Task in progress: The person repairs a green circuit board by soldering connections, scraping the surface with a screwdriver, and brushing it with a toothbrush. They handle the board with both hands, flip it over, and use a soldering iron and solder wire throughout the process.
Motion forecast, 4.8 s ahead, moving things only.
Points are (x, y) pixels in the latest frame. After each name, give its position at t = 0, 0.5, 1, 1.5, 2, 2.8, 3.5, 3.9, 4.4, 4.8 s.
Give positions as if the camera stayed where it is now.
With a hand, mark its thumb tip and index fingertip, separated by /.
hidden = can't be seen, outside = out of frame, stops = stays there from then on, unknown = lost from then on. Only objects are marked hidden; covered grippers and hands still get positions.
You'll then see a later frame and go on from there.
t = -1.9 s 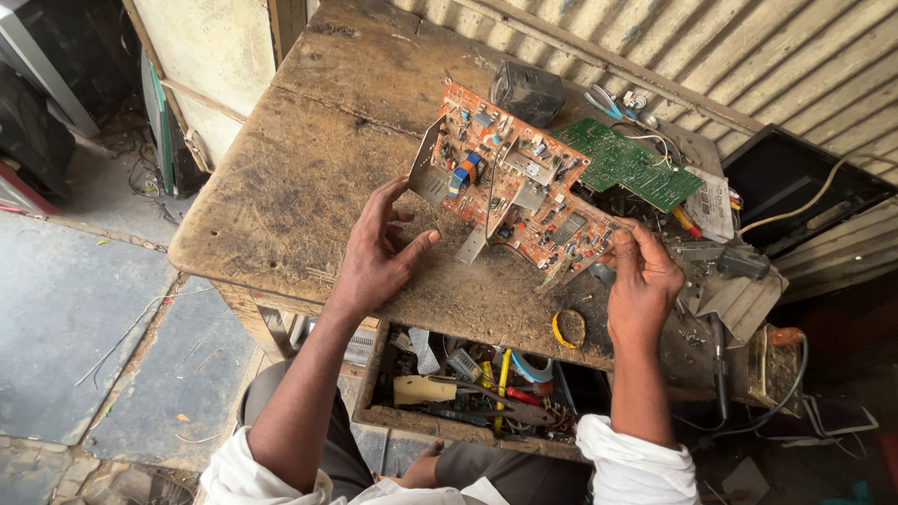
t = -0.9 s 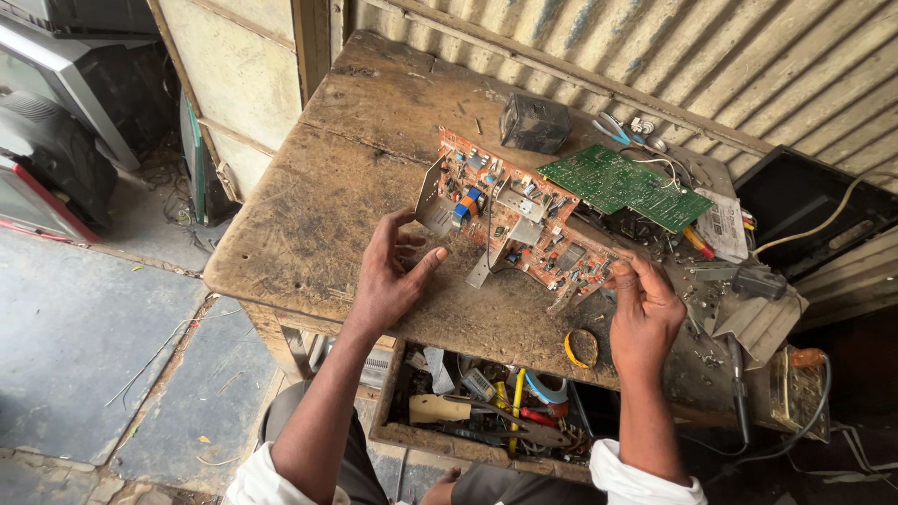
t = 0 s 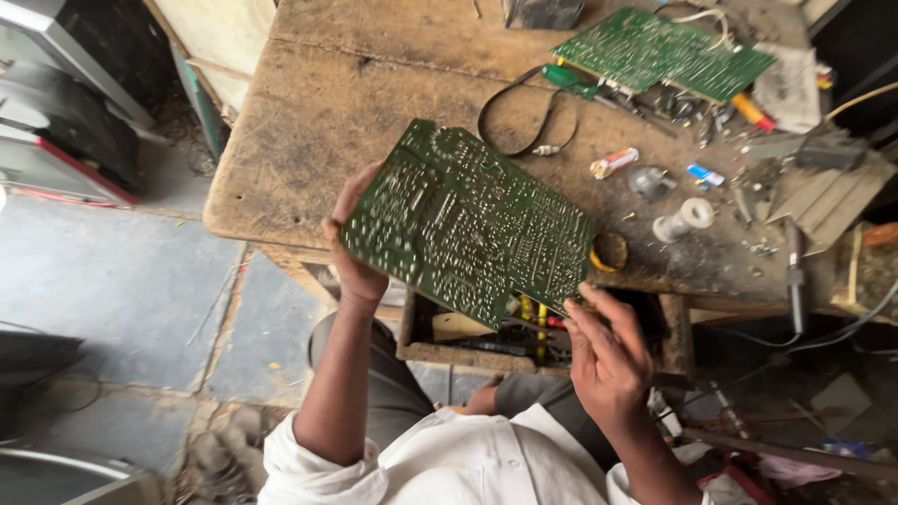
green circuit board with orange component side: (466, 224) (467, 250) (476, 279) (476, 295) (415, 267) (394, 286) (419, 348) (466, 372) stops
yellow toothbrush: hidden hidden hidden hidden hidden hidden hidden hidden (579, 303) (641, 373)
wooden tool drawer: (540, 334) (540, 334) (540, 334) (540, 334) (540, 334) (560, 343) (563, 363) (542, 356) stops
left hand: (326, 218)/(384, 162) (347, 256)/(373, 202) (367, 291)/(368, 237) (374, 310)/(365, 263) (304, 304)/(313, 286) (280, 324)/(292, 303) (308, 361)/(318, 349) (363, 365)/(369, 346) (365, 362)/(373, 341) (380, 367)/(381, 343)
right hand: (571, 320)/(570, 300) (561, 326)/(580, 279) (556, 339)/(581, 281) (558, 337)/(586, 285) (585, 321)/(590, 298) (537, 393)/(555, 373) (558, 365)/(573, 355) (576, 319)/(560, 317) (591, 320)/(574, 313) (630, 357)/(635, 338)

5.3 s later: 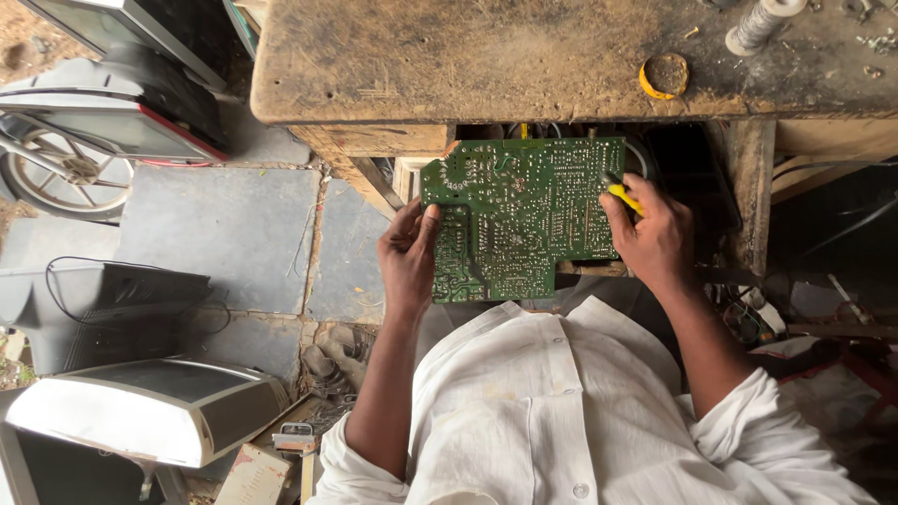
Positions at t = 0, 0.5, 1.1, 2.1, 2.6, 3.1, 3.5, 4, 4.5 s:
green circuit board with orange component side: (519, 215) (550, 213) (555, 206) (552, 204) (546, 204) (555, 239) (556, 237) (583, 215) (544, 174)
yellow toothbrush: (626, 198) (686, 210) (690, 187) (668, 305) (637, 306) (685, 319) (702, 275) (755, 226) (629, 72)
wooden tool drawer: (603, 210) (603, 210) (603, 210) (603, 195) (601, 201) (594, 211) (592, 196) stops
left hand: (436, 207)/(435, 186) (455, 194)/(458, 176) (459, 181)/(461, 170) (463, 218)/(455, 197) (464, 216)/(459, 194) (471, 260)/(457, 232) (477, 268)/(455, 242) (484, 288)/(481, 281) (536, 307)/(539, 306)
right hand: (602, 194)/(623, 176) (640, 197)/(660, 194) (648, 193)/(663, 178) (643, 259)/(663, 243) (624, 285)/(646, 260) (665, 289)/(682, 270) (657, 260)/(666, 232) (701, 214)/(714, 180) (603, 91)/(596, 68)

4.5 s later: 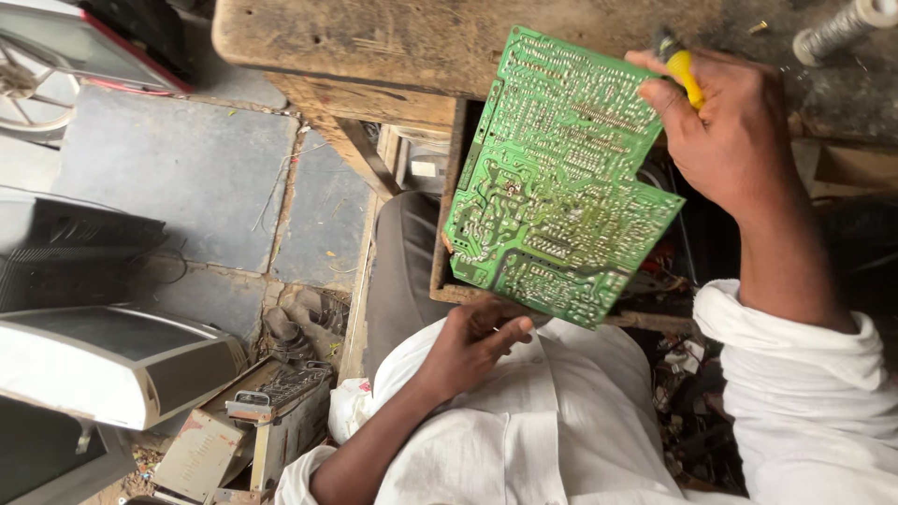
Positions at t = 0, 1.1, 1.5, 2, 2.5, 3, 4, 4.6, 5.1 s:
green circuit board with orange component side: (558, 180) (554, 164) (560, 157) (553, 158) (572, 163) (570, 159) (570, 153) (572, 143) (569, 139)
yellow toothbrush: (683, 74) (628, 45) (681, 35) (660, 197) (647, 224) (687, 225) (432, 223) (465, 209) (462, 226)
soldering iron: hidden hidden hidden hidden hidden hidden hidden (794, 227) (690, 198)
left hand: (526, 324)/(528, 320) (465, 239)/(464, 240) (471, 239)/(450, 214) (474, 239)/(451, 196) (481, 235)/(463, 192) (491, 236)/(438, 186) (443, 242)/(440, 217) (471, 225)/(462, 197) (472, 230)/(461, 202)
right hand: (648, 93)/(644, 63) (621, 56)/(626, 40) (658, 83)/(669, 63) (616, 207)/(668, 170) (616, 231)/(663, 197) (666, 237)/(694, 207) outside (827, 254)/(832, 238) (707, 206)/(712, 196)

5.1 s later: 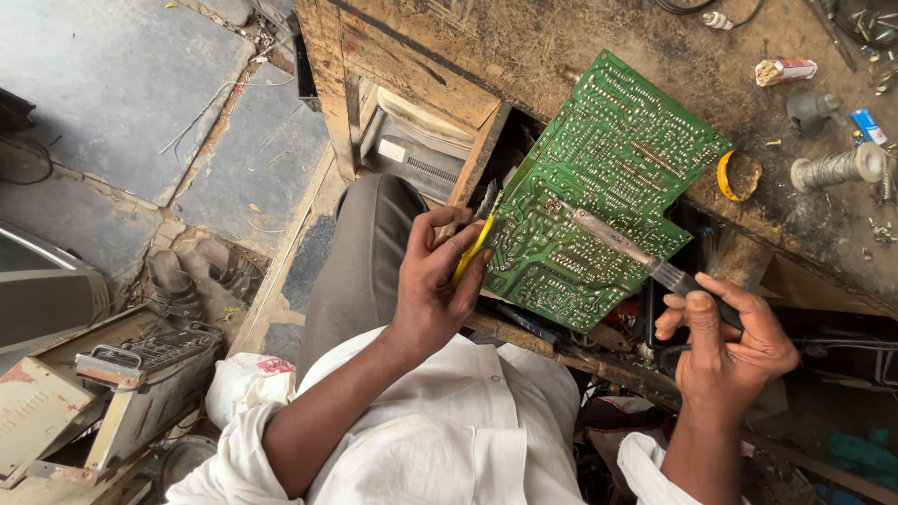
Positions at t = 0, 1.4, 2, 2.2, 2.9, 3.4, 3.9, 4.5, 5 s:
yellow toothbrush: (476, 245) (485, 235) (495, 236) (498, 225) (533, 203) (536, 203) (559, 208) (471, 192) (485, 183)
soldering iron: (662, 272) (650, 276) (654, 263) (651, 263) (649, 268) (644, 267) (704, 290) (650, 280) (652, 276)
left hand: (484, 252)/(484, 223) (491, 255)/(491, 225) (495, 259)/(499, 228) (487, 261)/(491, 216) (473, 251)/(525, 190) (476, 250)/(527, 192) (498, 256)/(548, 206) (485, 222)/(476, 176) (489, 220)/(495, 180)
right hand: (696, 291)/(698, 282) (676, 299)/(692, 285) (683, 284)/(693, 268) (680, 282)/(690, 267) (670, 289)/(682, 272) (670, 287)/(675, 274) (737, 328)/(736, 318) (683, 303)/(687, 291) (678, 292)/(694, 281)

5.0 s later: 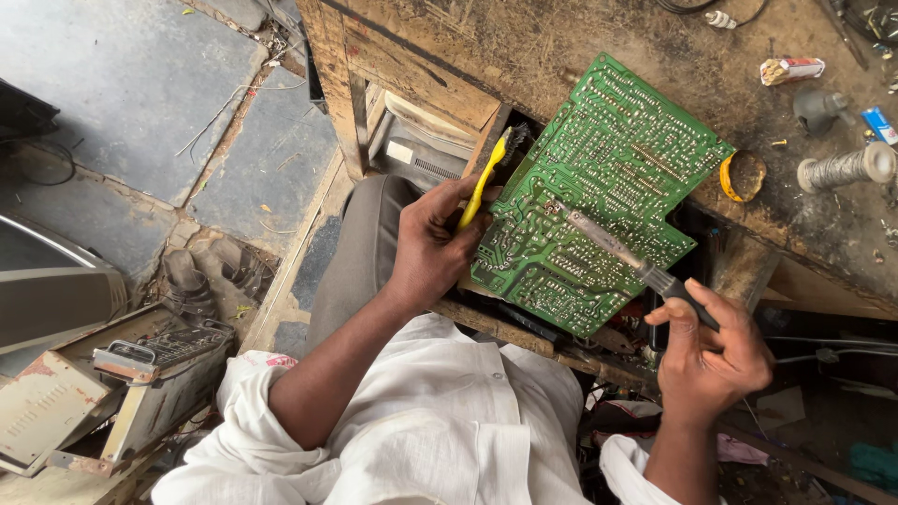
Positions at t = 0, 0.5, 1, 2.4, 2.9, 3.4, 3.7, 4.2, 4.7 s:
yellow toothbrush: (483, 182) (484, 181) (484, 182) (560, 224) (472, 194) (478, 190) stops
soldering iron: (652, 276) (654, 273) (642, 275) (700, 303) (655, 292) (642, 283) (645, 287) (634, 287) (627, 290)
left hand: (487, 219)/(493, 179) (486, 218)/(495, 176) (490, 217)/(491, 174) (510, 281)/(547, 254) (495, 226)/(475, 168) (481, 222)/(482, 173) (482, 222)/(483, 172) stops
right hand: (679, 293)/(695, 282) (679, 290)/(692, 281) (663, 295)/(673, 280) (733, 342)/(731, 332) (687, 316)/(693, 302) (667, 307)/(676, 292) (671, 310)/(678, 296) (652, 308)/(665, 299) (637, 310)/(656, 298)

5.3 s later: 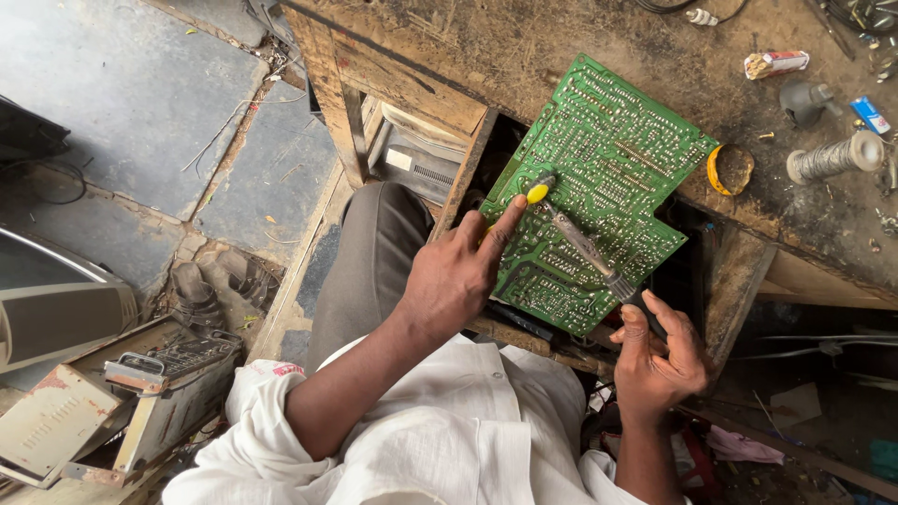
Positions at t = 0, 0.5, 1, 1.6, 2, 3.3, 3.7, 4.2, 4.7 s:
yellow toothbrush: (532, 196) (529, 214) (464, 184) (484, 192) (488, 189) (498, 189) (496, 189) (493, 189) (507, 174)
soldering iron: (617, 285) (689, 289) (646, 287) (645, 276) (661, 267) (661, 261) (656, 261) (654, 259) (645, 258)
left hand: (486, 264)/(516, 198) (477, 275)/(520, 211) (487, 216)/(467, 163) (496, 226)/(494, 180) (497, 221)/(501, 182) (501, 220)/(509, 193) (498, 218)/(507, 193) (494, 218)/(504, 186) (489, 227)/(494, 166)
right hand: (630, 303)/(649, 291) (718, 328)/(716, 316) (678, 315)/(683, 301) (673, 303)/(679, 290) (693, 286)/(697, 280) (686, 281)/(691, 268) (680, 277)/(686, 264) (676, 277)/(685, 261) (663, 276)/(674, 263)

